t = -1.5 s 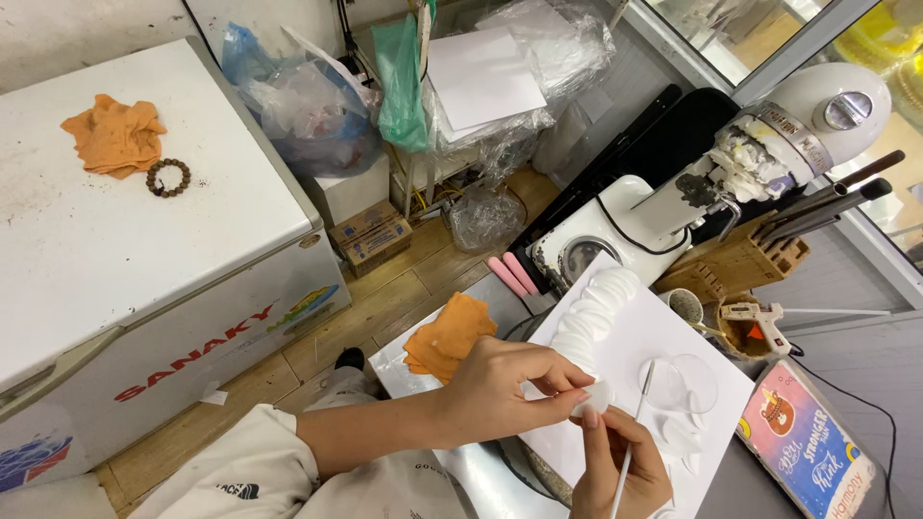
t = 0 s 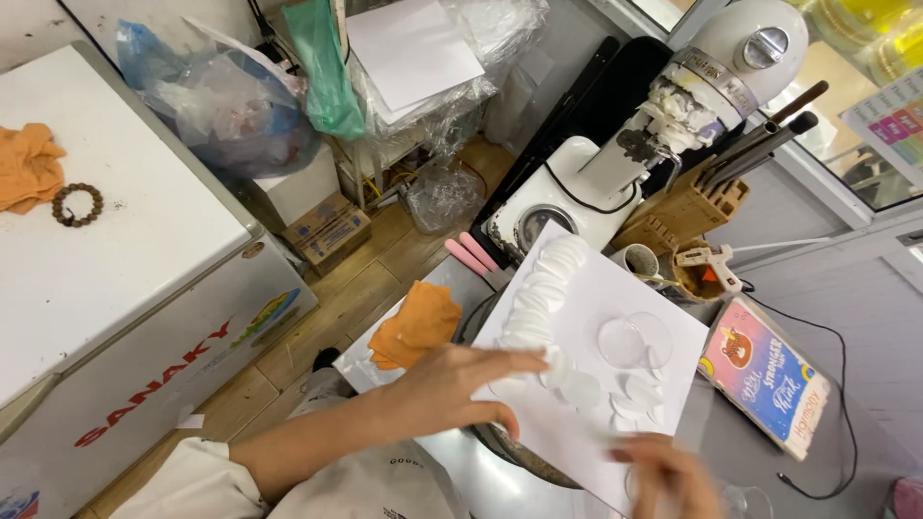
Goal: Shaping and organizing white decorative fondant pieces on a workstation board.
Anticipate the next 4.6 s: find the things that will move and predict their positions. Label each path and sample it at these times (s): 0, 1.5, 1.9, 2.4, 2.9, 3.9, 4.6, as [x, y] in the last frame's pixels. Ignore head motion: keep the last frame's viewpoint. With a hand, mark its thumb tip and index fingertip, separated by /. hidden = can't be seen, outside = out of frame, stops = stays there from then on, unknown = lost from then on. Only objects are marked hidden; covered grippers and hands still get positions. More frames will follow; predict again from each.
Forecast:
thin white-handled brush: hidden [556, 459] [601, 445] [604, 442] [590, 437] [610, 448] [591, 447]
white fondant petal: hidden [515, 386] [542, 415] [544, 409] [534, 418] [557, 414] [540, 415]
left hand: [522, 431]/[538, 368] [483, 372]/[477, 360] [514, 405]/[507, 395] [521, 410]/[515, 401] [533, 413]/[518, 393] [522, 376]/[509, 357] [528, 401]/[532, 390]
right hand: [649, 451]/[643, 450] [541, 403]/[545, 389] [567, 421]/[569, 414] [565, 422]/[576, 415] [549, 432]/[562, 423] [578, 426]/[587, 417] [558, 425]/[568, 412]

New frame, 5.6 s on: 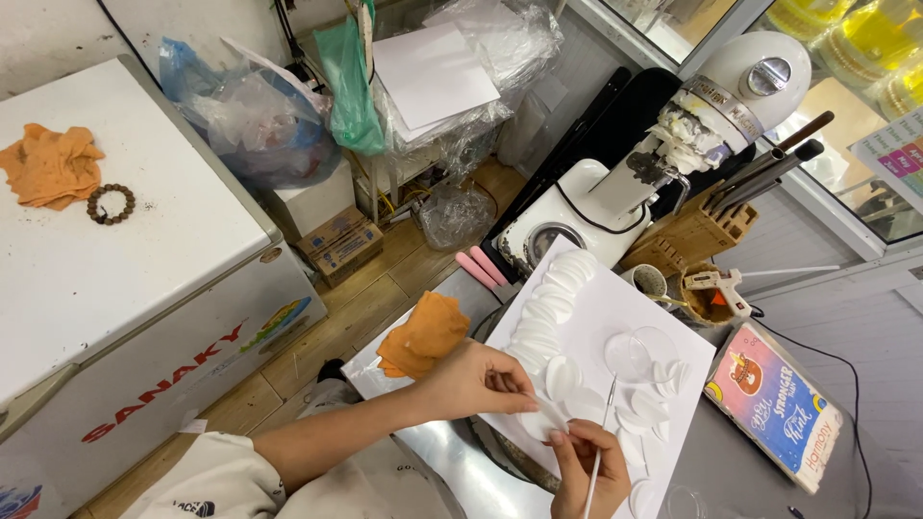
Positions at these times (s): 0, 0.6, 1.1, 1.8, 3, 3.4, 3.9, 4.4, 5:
thin white-handled brush: [598, 454] [587, 457] [590, 454] [595, 453] [720, 413] [698, 356] [592, 457] [595, 450] [692, 357]
white fondant petal: [542, 421] [544, 427] [545, 426] [556, 432] [503, 388] [488, 364] [535, 417] [531, 416] [521, 403]
left hand: [530, 408]/[527, 400] [532, 411]/[538, 411] [532, 410]/[547, 397] [525, 459]/[539, 439] [483, 390]/[502, 368] [464, 360]/[493, 350] [511, 396]/[542, 399] [510, 397]/[535, 399] [503, 432]/[541, 350]
right hand: [558, 432]/[571, 427] [556, 433]/[564, 416] [563, 440]/[565, 430] [562, 437]/[576, 425] [702, 391]/[690, 381] [672, 344]/[671, 349] [619, 484]/[603, 457] [621, 462]/[595, 446] [661, 351]/[669, 353]

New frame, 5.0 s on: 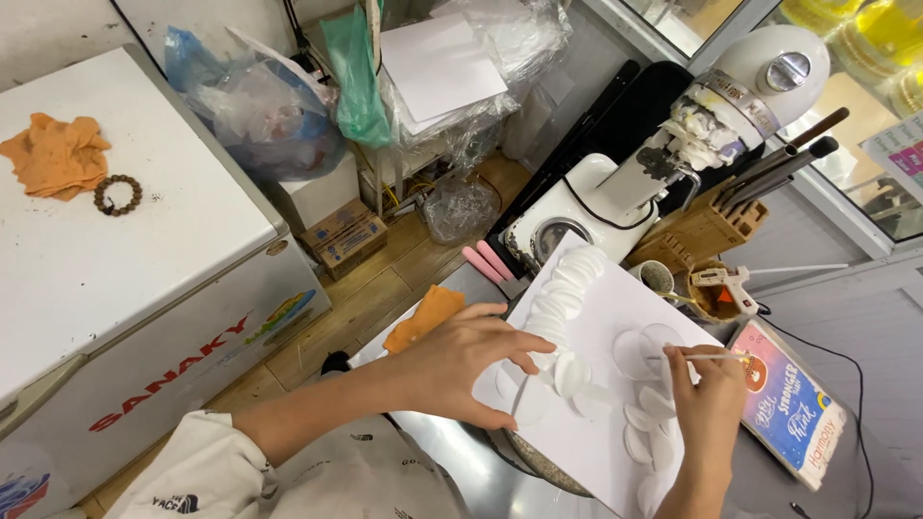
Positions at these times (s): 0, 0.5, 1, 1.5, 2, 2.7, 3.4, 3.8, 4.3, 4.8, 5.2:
thin white-handled brush: [699, 356] [609, 449] [597, 456] [616, 471] [624, 472] [591, 459] [586, 454] [586, 453] [577, 455] [591, 460] [592, 470]
white fondant petal: [528, 399] [535, 398] [534, 405] [566, 450] [594, 450] [554, 425] [549, 417] [556, 415] [540, 422] [547, 434] [537, 442]
left hand: [509, 428]/[549, 347] [520, 412]/[584, 356] [521, 407]/[584, 360] [545, 475]/[587, 416] [519, 395]/[522, 373] [548, 393]/[532, 388] [548, 402]/[533, 401] [554, 430]/[538, 413] [542, 414]/[535, 390] [549, 437]/[539, 406] [531, 429]/[529, 408]
right hand: [668, 349]/[676, 352] [590, 429]/[581, 410] [576, 436]/[565, 425] [591, 452]/[588, 444] [608, 461]/[603, 460] [565, 444]/[568, 438] [556, 433]/[560, 430] [558, 435]/[561, 429] [544, 442]/[549, 432] [564, 437]/[565, 435] [567, 451]/[565, 442]

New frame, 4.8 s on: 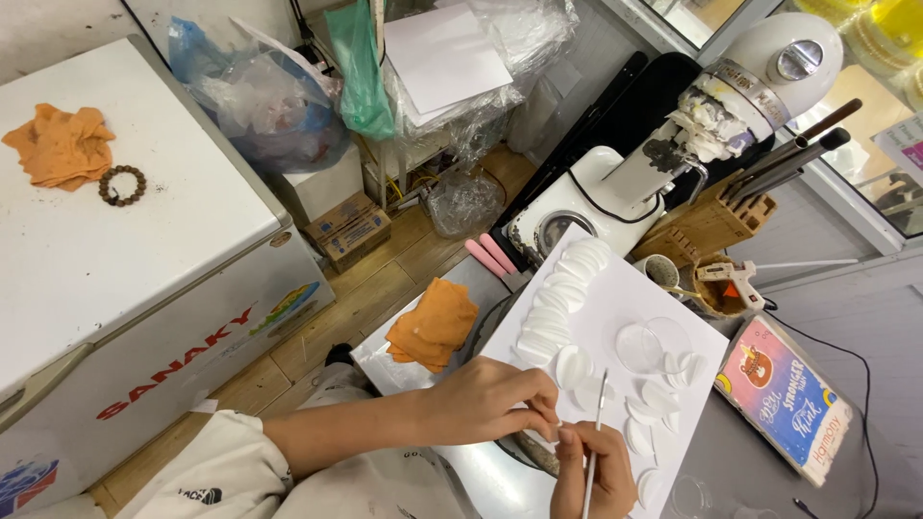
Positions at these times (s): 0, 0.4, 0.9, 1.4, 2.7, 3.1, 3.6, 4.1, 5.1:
thin white-handled brush: [593, 454] [594, 464] [720, 469] [628, 479] [585, 450] [585, 450] [576, 443] [580, 435] [594, 435]
white fondant petal: [548, 428] [539, 436] [664, 443] hidden hidden hidden hidden hidden hidden
white fondant petal: hidden hidden [539, 372] hidden [540, 413] [544, 411] [537, 430] [532, 422] [539, 414]
left hand: [551, 432]/[540, 401] [532, 424]/[531, 403] [528, 383]/[526, 358] [533, 402]/[523, 387] [536, 401]/[556, 387] [531, 397]/[560, 383] [530, 415]/[533, 402] [531, 405]/[516, 395] [511, 434]/[528, 393]
right hand: [566, 431]/[567, 429] [568, 445]/[567, 435] [698, 420]/[701, 435] [601, 446]/[618, 430] [558, 418]/[555, 412] [569, 420]/[561, 407] [573, 444]/[561, 436] [553, 412]/[549, 410] [561, 429]/[566, 411]

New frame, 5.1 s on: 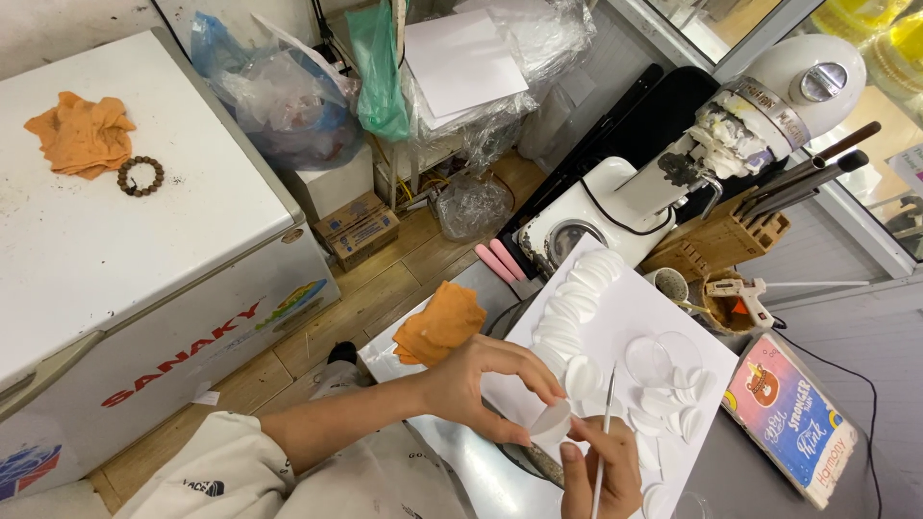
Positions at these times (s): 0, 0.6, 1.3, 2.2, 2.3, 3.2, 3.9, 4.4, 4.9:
thin white-handled brush: [603, 447] [588, 444] [714, 367] [613, 459] [614, 454] [712, 474] [619, 464] [676, 488] [622, 464]
white fondant petal: [551, 424] [549, 419] [527, 376] [556, 416] [556, 411] [535, 382] [542, 398] [550, 406] [583, 449]
left hand: [525, 442]/[543, 402] [530, 414]/[552, 398] [505, 360]/[533, 359] [536, 393]/[561, 401] [535, 389]/[560, 397] [521, 402]/[569, 339] [531, 416]/[586, 357] [533, 424]/[589, 365] [552, 447]/[581, 394]
right hand: [569, 440]/[575, 422] [546, 431]/[564, 411] [686, 355]/[690, 360] [632, 470]/[616, 446] [648, 469]/[626, 448] [682, 425]/[672, 428] [588, 443]/[582, 440] [652, 448]/[620, 445] [595, 459]/[597, 461]

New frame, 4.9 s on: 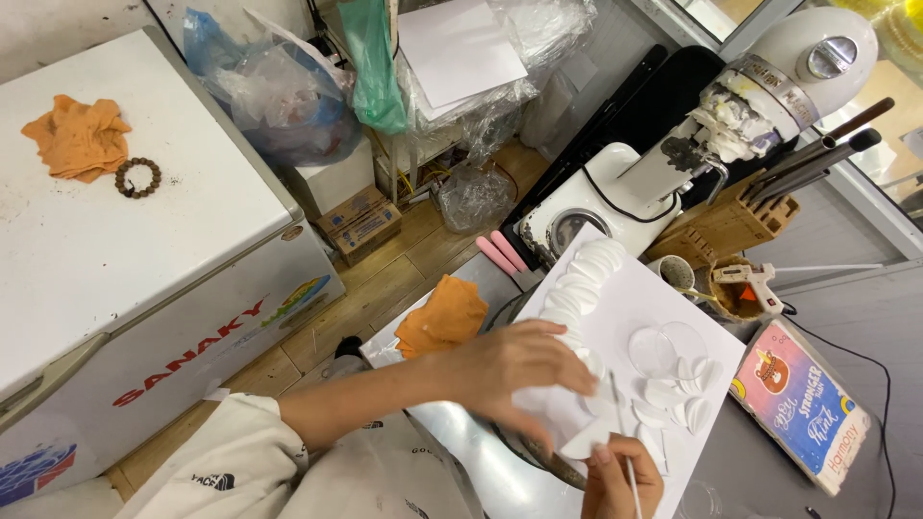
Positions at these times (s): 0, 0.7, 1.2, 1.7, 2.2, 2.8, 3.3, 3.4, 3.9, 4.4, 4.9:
thin white-handled brush: [627, 454] [607, 449] [608, 446] [606, 453] [595, 450] [609, 474] [697, 497] [702, 498] [698, 487] [608, 444] [640, 462]
white fondant petal: [587, 440] [567, 417] [570, 407] [570, 402] [548, 407] [553, 435] [630, 460] [632, 461] [627, 458] [543, 433] [582, 444]
left hand: [552, 439]/[581, 386] [559, 401]/[542, 394] [555, 398]/[542, 393] [560, 419]/[542, 407] [551, 404]/[550, 375] [546, 424]/[537, 409] [533, 380]/[546, 349] [533, 378]/[546, 351] [538, 367]/[526, 357] [540, 409]/[539, 397] [538, 363]/[528, 352]
right hand: [599, 449]/[601, 451] [580, 429]/[578, 427] [578, 419]/[579, 417] [573, 416]/[575, 418] [555, 425]/[563, 418] [574, 445]/[579, 443] [651, 468]/[661, 479] [654, 467]/[666, 478] [660, 458]/[662, 465] [561, 440]/[566, 437] [596, 452]/[605, 454]

